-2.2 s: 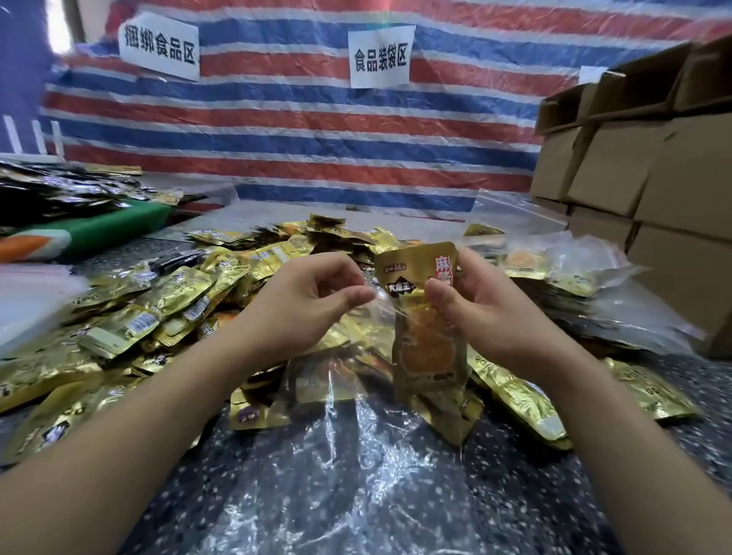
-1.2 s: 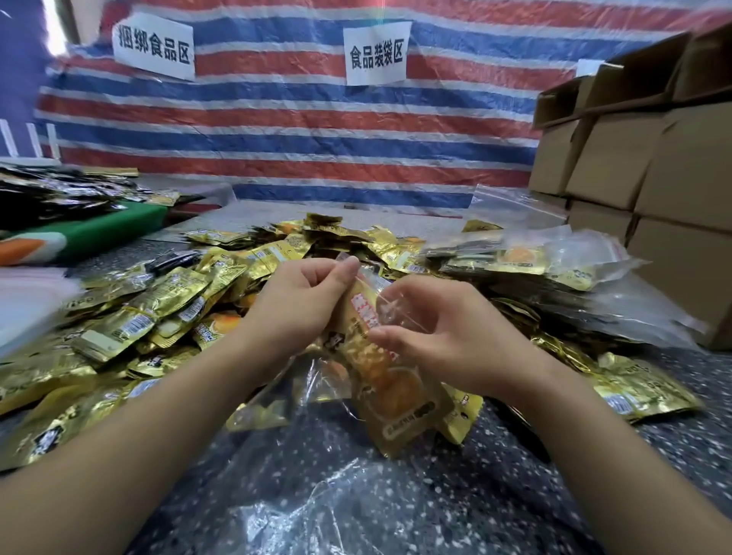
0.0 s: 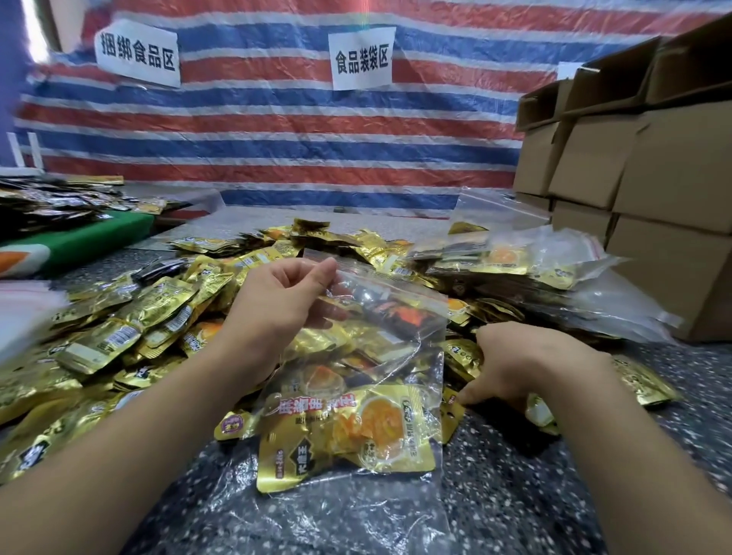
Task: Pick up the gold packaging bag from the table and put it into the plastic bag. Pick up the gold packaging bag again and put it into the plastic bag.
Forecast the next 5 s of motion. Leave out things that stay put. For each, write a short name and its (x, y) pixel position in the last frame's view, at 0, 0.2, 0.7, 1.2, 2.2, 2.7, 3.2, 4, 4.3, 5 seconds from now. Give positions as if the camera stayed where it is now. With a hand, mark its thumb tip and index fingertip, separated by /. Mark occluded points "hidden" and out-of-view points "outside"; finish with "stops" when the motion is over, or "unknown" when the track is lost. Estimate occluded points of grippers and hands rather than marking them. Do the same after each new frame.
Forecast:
clear zip plastic bag: (349, 400) (352, 402) (351, 408) (354, 406) (354, 408) (359, 400) (354, 406) (358, 361) (369, 373) (380, 387)
gold snack packet bundle: (345, 435) (349, 436) (347, 437) (346, 437) (347, 440) (354, 444) (350, 447) (352, 441) (364, 446) (380, 468)
gold snack packet bundle: (532, 400) (529, 390) (498, 268) (470, 243) (401, 304) (409, 313) (383, 336) (357, 351) (367, 360) (375, 379)
left hand: (334, 261)/(343, 281) (340, 267)/(345, 286) (352, 278)/(352, 297) (355, 285)/(354, 296) (348, 268)/(361, 294) (352, 274)/(367, 301) (353, 272)/(371, 289) (280, 224)/(314, 248) (312, 263)/(334, 286) (314, 268)/(327, 275)
right hand: (455, 399)/(483, 371) (457, 351)/(478, 359) (491, 234)/(487, 236) (483, 238)/(458, 225) (404, 299)/(398, 263) (417, 311)/(394, 266) (381, 319)/(374, 289) (417, 274)/(413, 275) (424, 271)/(420, 277) (436, 280)/(434, 274)

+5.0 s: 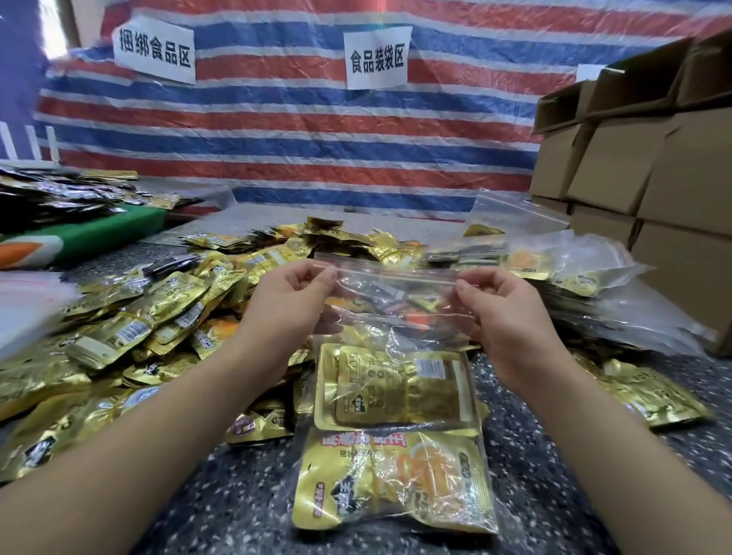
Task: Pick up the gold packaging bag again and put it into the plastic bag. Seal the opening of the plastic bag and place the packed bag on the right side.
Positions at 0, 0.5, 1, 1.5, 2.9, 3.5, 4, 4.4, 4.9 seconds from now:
clear zip plastic bag: (395, 395) (402, 413) (397, 411) (402, 411) (399, 415) stops
gold snack packet bundle: (393, 479) (398, 495) (397, 489) (398, 491) (397, 494) stops
gold snack packet bundle: (396, 388) (404, 402) stops
left hand: (329, 269)/(342, 277) (338, 265)/(363, 286) (334, 270)/(344, 283) stops
right hand: (455, 284)/(453, 278) (350, 278)/(362, 285) (347, 277)/(353, 289) (345, 271)/(350, 284) (337, 275)/(348, 287) (346, 269)/(355, 286) (343, 265)/(354, 285) (343, 269)/(353, 290) (332, 272)/(344, 288)

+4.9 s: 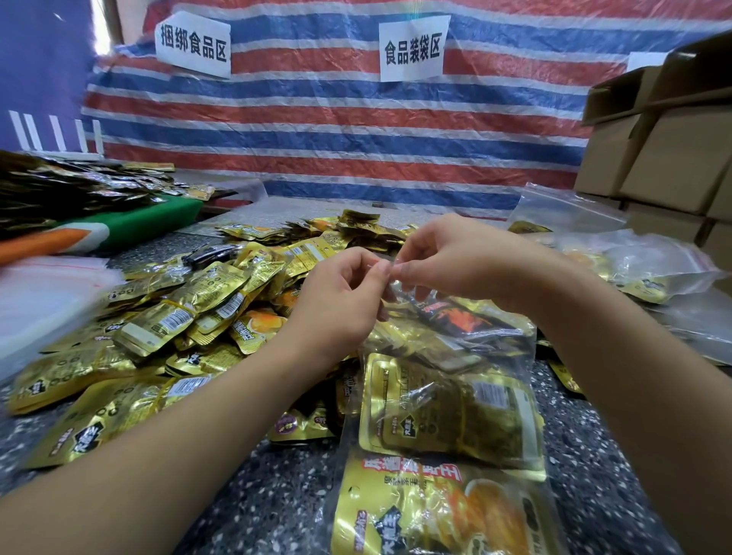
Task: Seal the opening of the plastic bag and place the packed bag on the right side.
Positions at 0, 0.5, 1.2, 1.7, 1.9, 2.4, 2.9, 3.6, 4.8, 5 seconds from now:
clear zip plastic bag: (446, 421) (442, 418) (446, 422) (443, 424) (442, 420) (437, 411) (429, 409) (450, 411) (458, 415) (463, 408)
gold snack packet bundle: (444, 509) (442, 507) (433, 515) (430, 515) (429, 512) (421, 506) (415, 510) (427, 511) (428, 510) (433, 506)
gold snack packet bundle: (452, 412) (447, 412) (448, 420) (447, 416) (447, 413) (445, 408) (434, 406) (449, 408) (453, 412) (455, 408)
left hand: (383, 261)/(394, 280) (381, 257)/(393, 283) (388, 266)/(402, 287) (390, 253)/(400, 282) (390, 247)/(397, 281) (391, 243)/(406, 272) (377, 236)/(389, 269) (389, 245)/(400, 275) (385, 247)/(396, 273) (375, 242)/(391, 267)
right hand: (379, 265)/(391, 282) (394, 270)/(411, 292) (417, 282)/(422, 280) (407, 267)/(413, 283) (418, 265)/(428, 281) (393, 254)/(416, 272) (466, 280)/(483, 299) (459, 289)/(458, 282) (543, 296)/(532, 319) (528, 338)/(476, 347)

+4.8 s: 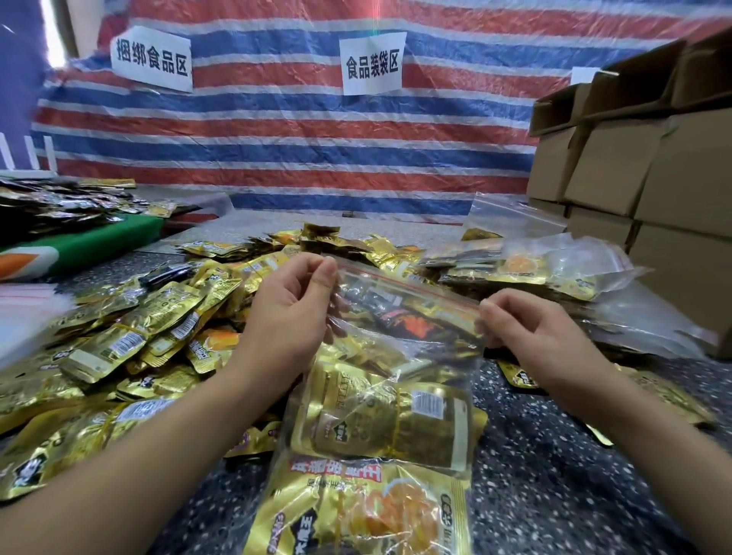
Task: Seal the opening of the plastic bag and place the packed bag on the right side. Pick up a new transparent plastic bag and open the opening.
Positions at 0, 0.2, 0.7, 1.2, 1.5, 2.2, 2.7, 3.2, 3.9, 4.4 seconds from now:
clear zip plastic bag: (380, 418) (380, 411) (414, 350) (544, 227) (517, 241) stops
gold snack packet bundle: (360, 509) (363, 504) (409, 426) (484, 228) (469, 242) stops
gold snack packet bundle: (384, 415) (382, 412) (410, 332) (529, 218) (516, 238) stops
clear zip plastic bag: hidden hidden hidden hidden hidden hidden outside outside (241, 318) (366, 386)
left hand: (330, 262)/(342, 286) (320, 257)/(337, 280) (256, 234)/(294, 244) (310, 258)/(326, 264) (325, 268)/(343, 280) (339, 274)/(344, 307) (107, 262)/(80, 269) (21, 342)/(4, 357) (315, 258)/(310, 269) (401, 322)/(418, 325)
right hand: (477, 301)/(471, 322) (457, 341)/(422, 351) (443, 357)/(430, 365) (525, 227)/(506, 223) (494, 255)/(474, 259) (410, 291)/(417, 348) (374, 321)/(379, 362) (383, 324)/(390, 367) (394, 322)/(389, 353) (426, 314)/(415, 340)

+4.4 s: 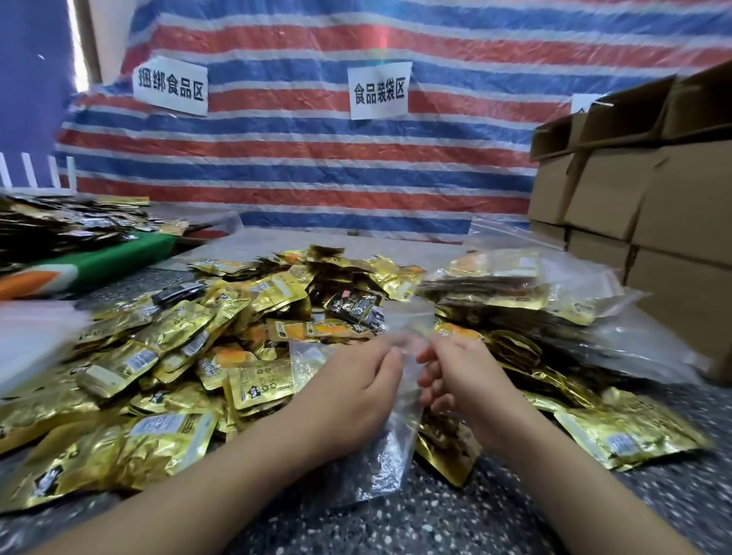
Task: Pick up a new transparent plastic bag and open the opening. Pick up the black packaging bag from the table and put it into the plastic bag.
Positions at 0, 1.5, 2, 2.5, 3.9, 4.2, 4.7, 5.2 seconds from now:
clear zip plastic bag: (366, 406) (369, 371) (386, 368) (391, 377) (405, 407) (415, 442) (411, 449) (406, 444)
left hand: (401, 345)/(417, 347) (419, 346)/(395, 362) (417, 372)/(390, 377) (392, 367)/(404, 379) (399, 317)/(378, 377) (412, 358)/(358, 393) (406, 361)/(354, 401) (406, 366)/(354, 401)
right hand: (427, 336)/(415, 361) (415, 326)/(403, 338) (395, 342)/(395, 357) (394, 343)/(398, 359) (515, 303)/(515, 323) (480, 338)/(477, 321) (462, 347)/(462, 332) (451, 318)/(448, 310)

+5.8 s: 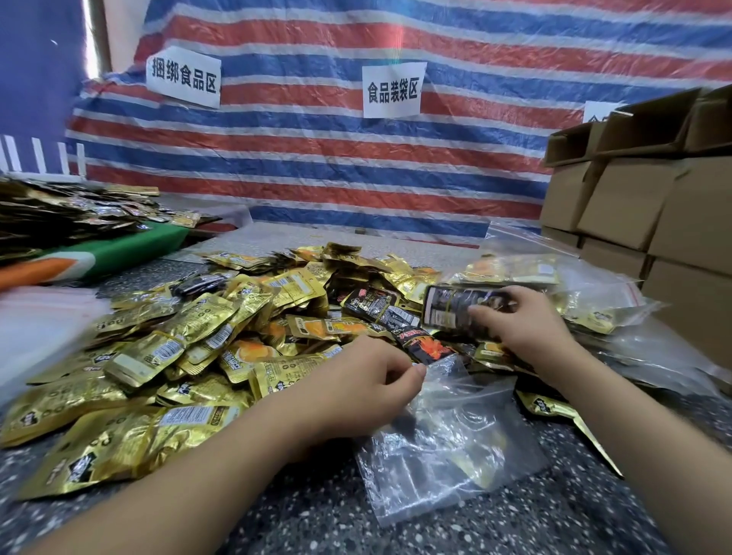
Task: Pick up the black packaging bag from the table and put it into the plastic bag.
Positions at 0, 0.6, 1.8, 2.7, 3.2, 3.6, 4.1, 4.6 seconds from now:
clear zip plastic bag: (448, 441) (451, 438) (433, 434) (428, 420) (434, 416) (392, 346) (434, 342) (441, 344)
black snack packet bundle: (467, 309) (504, 296) (478, 360) (470, 389) (457, 399) (403, 378) (434, 390) (436, 395)
left hand: (427, 367)/(383, 397) (439, 416)/(382, 395) (439, 378)/(406, 381) (426, 347)/(425, 372) (428, 339)/(435, 360) (376, 278)/(398, 305) (379, 263)/(410, 289) (381, 258)/(411, 282)
right hand: (468, 307)/(481, 308) (527, 301)/(517, 298) (481, 334)/(469, 318) (449, 361)/(435, 345) (446, 348)/(438, 357) (446, 354)/(444, 352) (496, 323)/(486, 335) (497, 321)/(484, 329)

